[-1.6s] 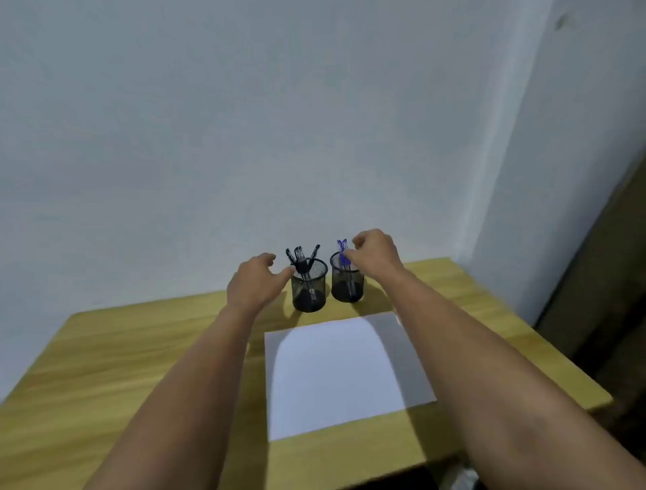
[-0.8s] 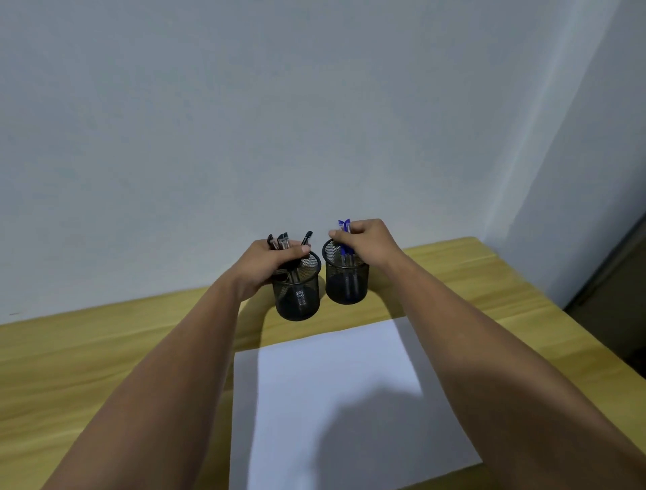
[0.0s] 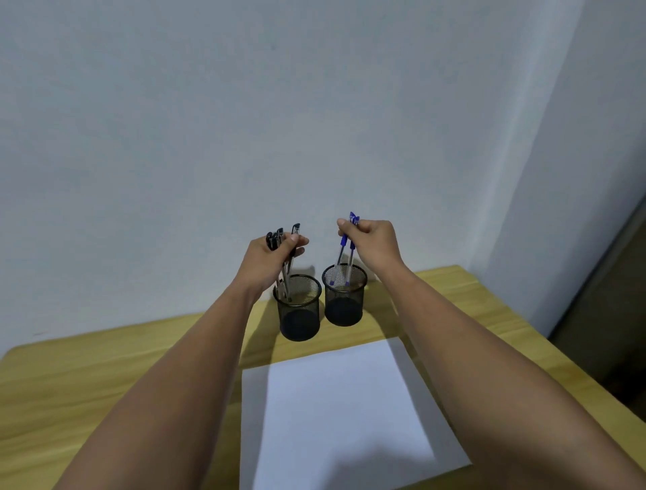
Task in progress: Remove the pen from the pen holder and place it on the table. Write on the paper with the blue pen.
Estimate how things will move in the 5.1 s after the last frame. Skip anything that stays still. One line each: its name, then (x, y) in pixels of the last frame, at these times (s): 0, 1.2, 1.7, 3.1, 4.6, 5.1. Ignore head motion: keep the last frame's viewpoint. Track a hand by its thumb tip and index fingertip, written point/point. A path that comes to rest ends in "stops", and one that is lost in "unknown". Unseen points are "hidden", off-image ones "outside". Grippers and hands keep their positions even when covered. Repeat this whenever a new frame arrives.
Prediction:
bunch of black pens: (284, 263) (122, 445) stops
blue pen: (351, 250) (199, 409) (201, 403) (320, 317) (351, 397) (319, 344)
blue pen: (341, 251) (163, 435) stops
black pen: hidden (129, 452) (149, 451) stops
left hand: (295, 237)/(304, 242) (156, 394)/(135, 402) (146, 390)/(131, 386) (291, 356)/(285, 381) (287, 444)/(268, 386) (280, 439)/(271, 390)
right hand: (340, 220)/(340, 237) (179, 382)/(200, 380) (198, 376)/(206, 380) (310, 317)/(305, 336) (331, 409)/(337, 377) (305, 341)/(289, 353)

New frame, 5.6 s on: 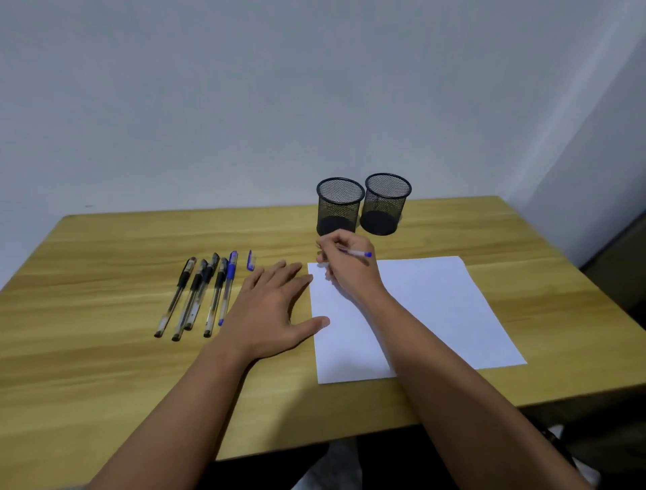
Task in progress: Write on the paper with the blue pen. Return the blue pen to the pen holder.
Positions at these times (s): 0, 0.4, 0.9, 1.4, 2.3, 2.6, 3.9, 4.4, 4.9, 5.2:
blue pen: (345, 251) (349, 247) (340, 253) (341, 252) (341, 250) (340, 251) (345, 249) (359, 241) (382, 218) (375, 230)
blue pen cap: (250, 261) (250, 261) (250, 261) (250, 261) (250, 261) (250, 261) (250, 261) (250, 261) (269, 254) (280, 250)
left hand: (324, 316)/(311, 271) (324, 312)/(309, 269) (323, 312)/(310, 270) (323, 312)/(310, 269) (323, 312)/(310, 270) (323, 312)/(310, 270) (323, 312)/(310, 270) (323, 312)/(309, 269) (265, 258)/(257, 246) (254, 258)/(259, 258)
right hand: (322, 239)/(317, 250) (315, 233)/(325, 259) (311, 246)/(320, 264) (311, 246)/(320, 265) (313, 246)/(321, 266) (314, 246)/(321, 266) (328, 250)/(338, 266) (335, 237)/(342, 254) (374, 194)/(360, 211) (372, 214)/(367, 229)

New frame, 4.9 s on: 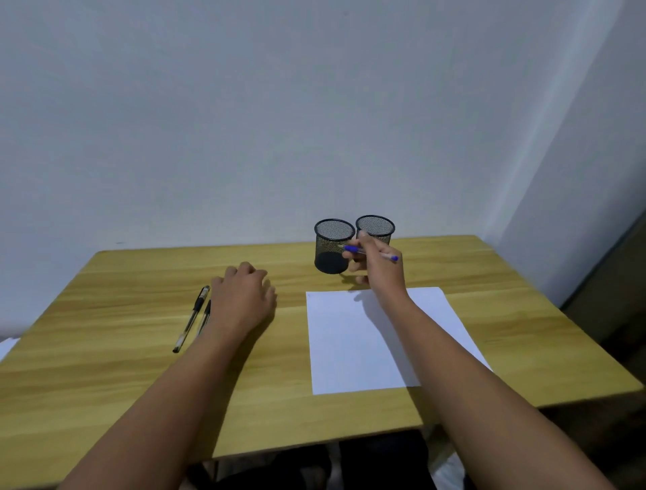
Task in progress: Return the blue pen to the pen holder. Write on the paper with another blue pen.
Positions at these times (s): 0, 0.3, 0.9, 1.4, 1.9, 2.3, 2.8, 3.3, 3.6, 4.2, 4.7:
bunch of black pens: (193, 318) (193, 318) (193, 318) (193, 318) (193, 318) (193, 318) (193, 318) (193, 318) (198, 335) (205, 323) (205, 323)
blue pen: (367, 252) (362, 261) (338, 274) (357, 270) (396, 196) (385, 207) (380, 232) stops
blue pen: (236, 310) (236, 310) (236, 310) (236, 310) (236, 310) (236, 310) (236, 310) (236, 310) (239, 312) (273, 264) (353, 225)
blue pen cap: (271, 282) (281, 278) (302, 270) (329, 263) hidden hidden hidden hidden hidden hidden hidden
left hand: (270, 286)/(263, 277) (260, 286)/(264, 287) (290, 269)/(299, 267) (322, 259)/(329, 259) (363, 215)/(348, 192) (384, 244)/(356, 231) (380, 238)/(349, 227) (248, 269)/(245, 257) (231, 290)/(231, 283) (244, 272)/(248, 267) (328, 243)/(324, 262)
right hand: (360, 232)/(349, 246) (359, 248)/(355, 260) (346, 277)/(345, 275) (358, 271)/(358, 271) (390, 207)/(393, 208) (381, 214)/(385, 209) (384, 207)/(386, 199) (280, 264)/(282, 268) (231, 307)/(252, 305) (277, 260)/(279, 264) (344, 221)/(339, 235)

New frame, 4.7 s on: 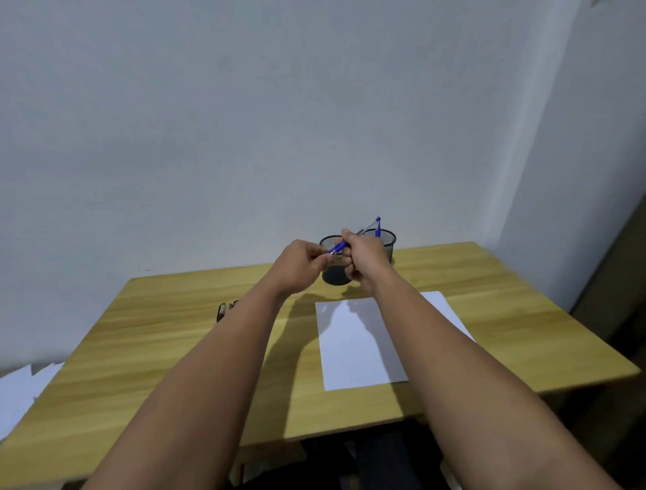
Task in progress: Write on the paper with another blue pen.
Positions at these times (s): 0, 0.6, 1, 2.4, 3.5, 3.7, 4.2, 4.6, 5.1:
blue pen: (352, 238) (395, 267) (368, 316) (362, 290) stops
blue pen cap: (329, 254) (289, 304) stops
left hand: (329, 254)/(326, 271) (283, 306)/(282, 308) (324, 332)/(318, 308) (324, 335)/(320, 313) stops
right hand: (342, 235)/(338, 246) (379, 260)/(377, 271) (357, 315)/(361, 299) (329, 283)/(348, 302) (331, 289)/(342, 304) (338, 293)/(347, 305) (337, 290)/(346, 303) (336, 278)/(346, 300) (342, 291)/(349, 304)

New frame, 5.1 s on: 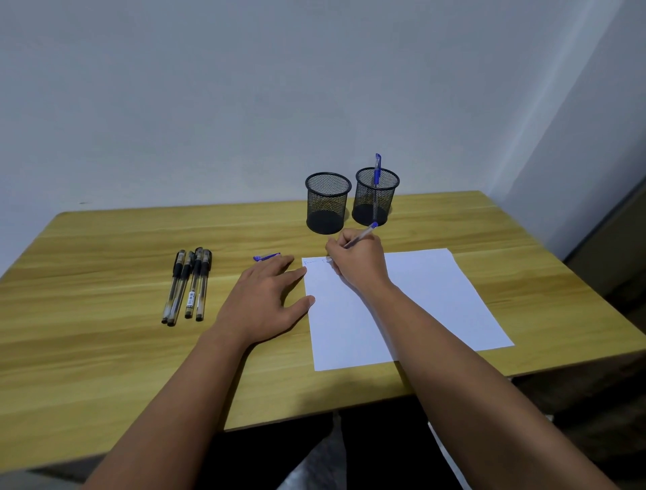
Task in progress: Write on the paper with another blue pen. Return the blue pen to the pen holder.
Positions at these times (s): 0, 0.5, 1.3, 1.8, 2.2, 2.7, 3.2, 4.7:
blue pen: (353, 241) (356, 239) (358, 237) (390, 223) (365, 223) (341, 238) (344, 241) (381, 183)
blue pen cap: (266, 257) (266, 257) (266, 257) (266, 257) (270, 255) (287, 246) (308, 238) hidden
left hand: (310, 298)/(303, 268) (310, 298)/(303, 268) (310, 299)/(303, 269) (313, 292)/(306, 257) (260, 259)/(260, 254) (275, 249)/(282, 242) (296, 240)/(302, 235) (387, 193)/(364, 185)
right hand: (332, 241)/(339, 258) (335, 243)/(342, 258) (342, 242)/(354, 253) (357, 209)/(368, 232) (355, 213)/(355, 224) (344, 237)/(343, 239) (351, 238)/(346, 241) (390, 176)/(391, 169)

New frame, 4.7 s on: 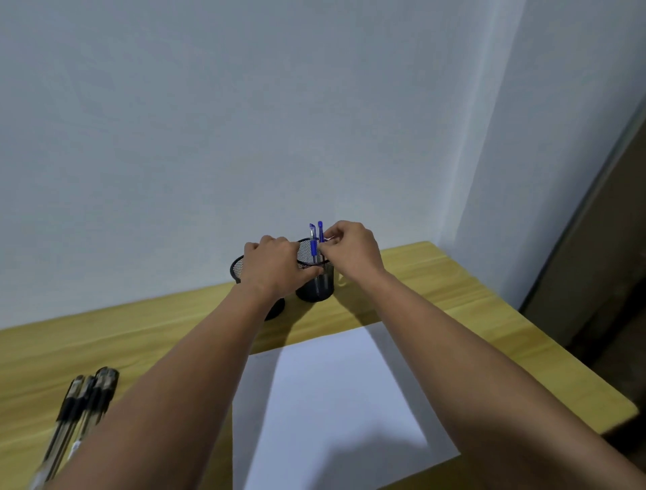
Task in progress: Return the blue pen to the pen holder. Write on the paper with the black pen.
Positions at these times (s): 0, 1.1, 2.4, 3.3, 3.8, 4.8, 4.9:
blue pen: (314, 257) (297, 265) stops
black pen: (105, 396) (105, 396) (186, 351) (285, 276) (375, 246) (328, 315) (328, 307)
black pen cap: hidden hidden (118, 373) (245, 323) (181, 374) (172, 372) (172, 372)
left hand: (321, 266)/(298, 259) (91, 386)/(94, 373) (121, 382)/(124, 346) (249, 318)/(239, 352) (182, 371)/(182, 374) (247, 412)/(244, 368) (246, 413)/(243, 370)
right hand: (323, 247)/(323, 239) (116, 400)/(125, 403) (169, 360)/(169, 366) (277, 271)/(267, 291) (354, 243)/(354, 257) (314, 305)/(303, 311) (309, 299)/(294, 308)

